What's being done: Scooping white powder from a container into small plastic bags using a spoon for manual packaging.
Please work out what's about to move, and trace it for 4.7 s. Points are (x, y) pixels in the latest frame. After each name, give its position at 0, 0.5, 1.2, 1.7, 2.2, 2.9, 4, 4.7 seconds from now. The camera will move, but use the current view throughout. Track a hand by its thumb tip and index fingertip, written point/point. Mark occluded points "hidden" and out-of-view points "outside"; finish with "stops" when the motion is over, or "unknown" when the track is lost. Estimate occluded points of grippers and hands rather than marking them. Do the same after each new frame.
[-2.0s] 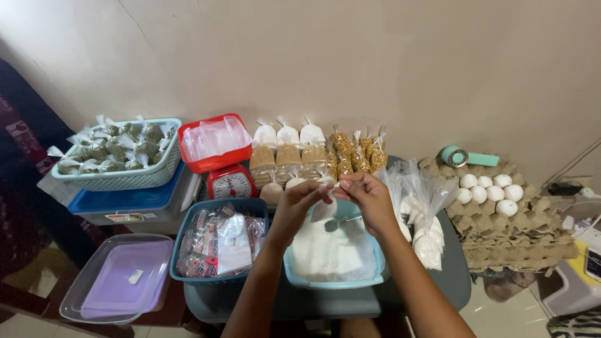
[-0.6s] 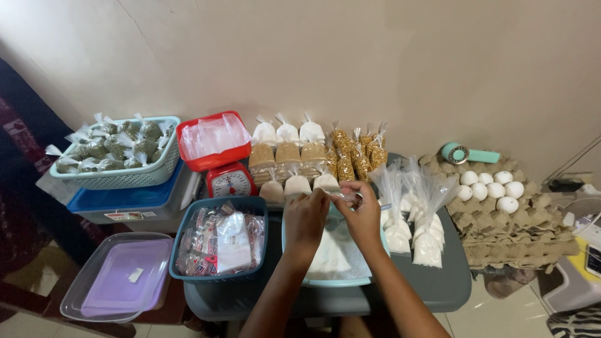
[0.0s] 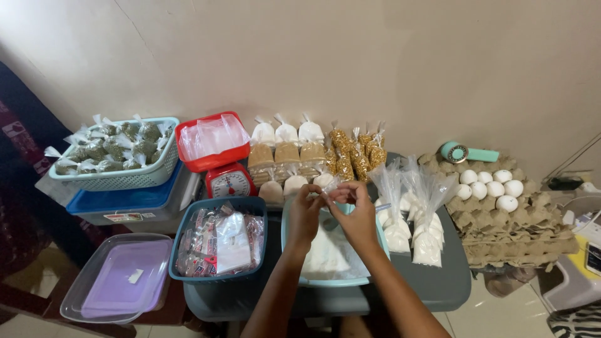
small clear plastic bag of white powder: (327, 198) (327, 204) (334, 199) (337, 198) (336, 198) (328, 212) (328, 228) (330, 232)
left hand: (323, 194)/(322, 194) (325, 193)/(324, 192) (332, 203)/(330, 198) (334, 200)/(335, 199) (337, 199)/(337, 199) (335, 199)/(333, 198) (321, 188)/(319, 188) (317, 187)/(316, 188)
right hand: (327, 201)/(338, 186) (330, 198)/(339, 184) (337, 199)/(343, 184) (338, 199)/(347, 186) (340, 200)/(345, 185) (338, 198)/(342, 180) (327, 205)/(317, 204) (325, 212)/(313, 205)

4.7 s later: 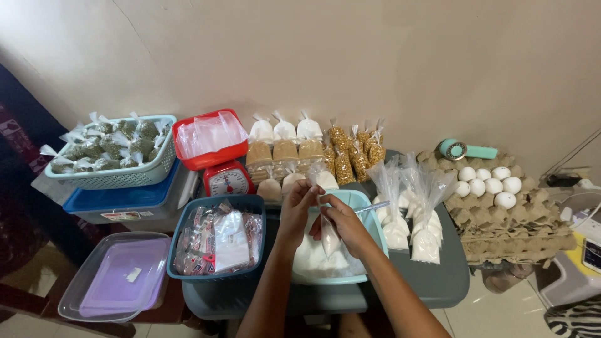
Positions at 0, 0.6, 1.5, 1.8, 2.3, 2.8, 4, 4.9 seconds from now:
small clear plastic bag of white powder: (329, 231) (329, 227) (329, 222) (330, 221) (328, 214) (326, 201) (325, 208) (323, 206)
left hand: (316, 186)/(314, 187) (318, 179)/(317, 183) (325, 168)/(322, 166) (325, 167)/(325, 165) (314, 158)/(313, 156) (315, 176)/(317, 179) (323, 193)/(325, 204) (328, 203)/(326, 211)
right hand: (324, 211)/(312, 204) (321, 204)/(313, 215) (324, 205)/(318, 213) (323, 202)/(316, 212) (324, 205)/(318, 209) (322, 213)/(323, 208) (323, 213)/(336, 201) (332, 204)/(336, 203)

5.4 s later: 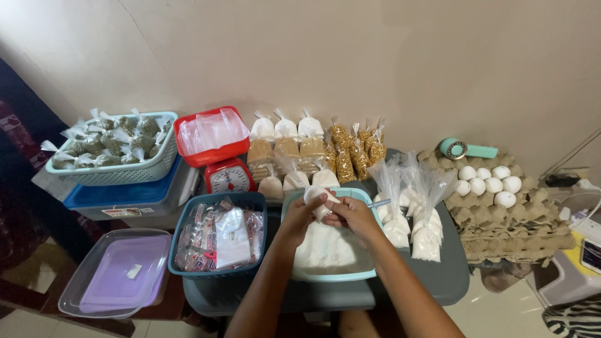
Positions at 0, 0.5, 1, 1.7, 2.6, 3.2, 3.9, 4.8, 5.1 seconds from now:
left hand: (326, 195)/(326, 200) (317, 183)/(325, 189) (314, 181)/(325, 188) (324, 191)/(322, 204) (314, 182)/(324, 197) (313, 187)/(317, 196) (321, 185)/(322, 186) (308, 180)/(321, 186) (310, 180)/(322, 186)
right hand: (330, 204)/(332, 207) (328, 204)/(329, 210) (325, 206)/(326, 210) (324, 208)/(326, 215) (314, 216)/(317, 216) (315, 222)/(316, 197) (323, 213)/(326, 208) (322, 208)/(325, 215) (318, 212)/(322, 215)

